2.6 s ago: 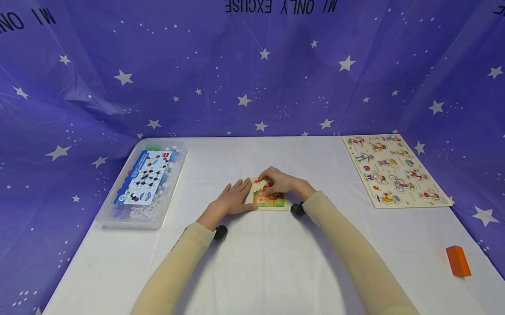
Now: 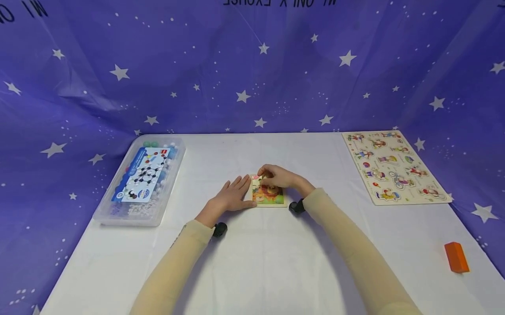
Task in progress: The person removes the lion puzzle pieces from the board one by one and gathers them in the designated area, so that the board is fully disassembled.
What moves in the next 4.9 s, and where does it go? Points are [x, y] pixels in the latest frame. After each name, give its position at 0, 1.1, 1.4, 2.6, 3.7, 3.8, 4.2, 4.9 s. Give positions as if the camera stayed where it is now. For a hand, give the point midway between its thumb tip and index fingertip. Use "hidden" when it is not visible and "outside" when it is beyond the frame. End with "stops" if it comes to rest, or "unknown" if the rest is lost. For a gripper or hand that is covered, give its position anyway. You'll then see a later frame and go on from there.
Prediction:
cream puzzle piece with red mark: [256, 179] [300, 177] [300, 177] hidden hidden hidden hidden hidden
right hand: [258, 179] [303, 173] [302, 173] [268, 183] [266, 186] [266, 186] [266, 188] [266, 184]

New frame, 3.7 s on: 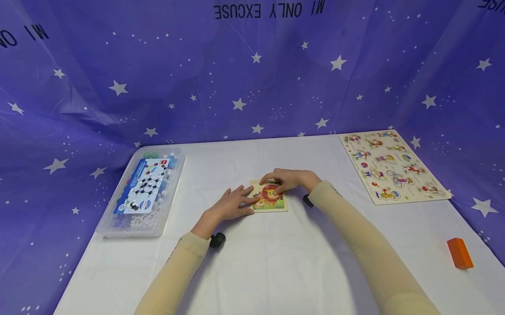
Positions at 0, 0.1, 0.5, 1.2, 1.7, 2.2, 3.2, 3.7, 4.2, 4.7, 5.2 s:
puzzle piece with red lion mane: [267, 186] [267, 186] [267, 186] [269, 185] [268, 184] [268, 184] [295, 175] [315, 179] [315, 178] hidden hidden
right hand: [265, 190] [266, 191] [265, 192] [265, 188] [265, 188] [265, 187] [293, 178] [316, 177] [315, 176] [288, 184] [275, 191]

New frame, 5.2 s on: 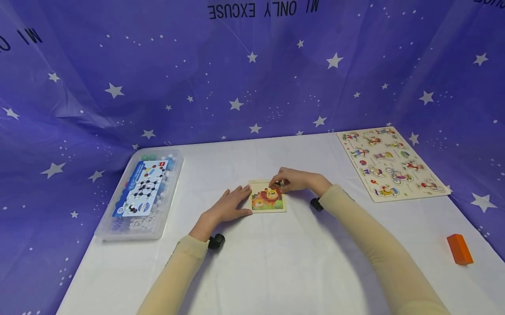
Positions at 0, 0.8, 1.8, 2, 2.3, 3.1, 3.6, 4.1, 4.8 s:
dark green and red corner puzzle piece: [277, 186] [277, 185] [277, 185] [277, 185] [277, 185] [277, 185] [277, 185] [281, 186] [310, 178]
right hand: [273, 190] [274, 191] [274, 191] [273, 191] [274, 191] [274, 191] [274, 189] [278, 188] [307, 179]

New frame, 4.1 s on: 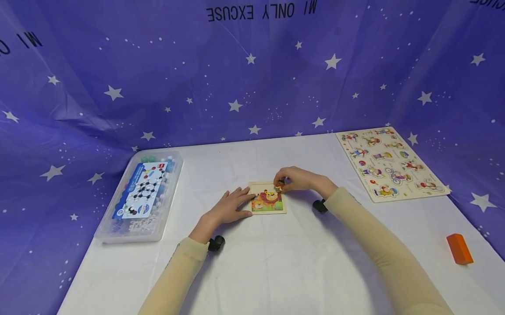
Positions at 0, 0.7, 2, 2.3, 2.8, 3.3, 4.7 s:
dark green and red corner puzzle piece: [280, 186] [309, 179] [329, 179] stops
right hand: [277, 189] [307, 179] [330, 178] [330, 179] [300, 186] [261, 195] [260, 199]

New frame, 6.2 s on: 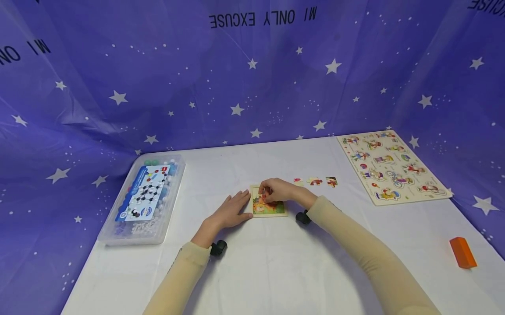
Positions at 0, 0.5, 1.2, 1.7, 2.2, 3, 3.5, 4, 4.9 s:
green and orange edge puzzle piece: [259, 199] [259, 199] [259, 199] [259, 199] [259, 198] [288, 193] [302, 196] [303, 195] hidden
right hand: [261, 199] [259, 198] [259, 197] [260, 198] [262, 196] [291, 191] [303, 192] [302, 190] [269, 202]

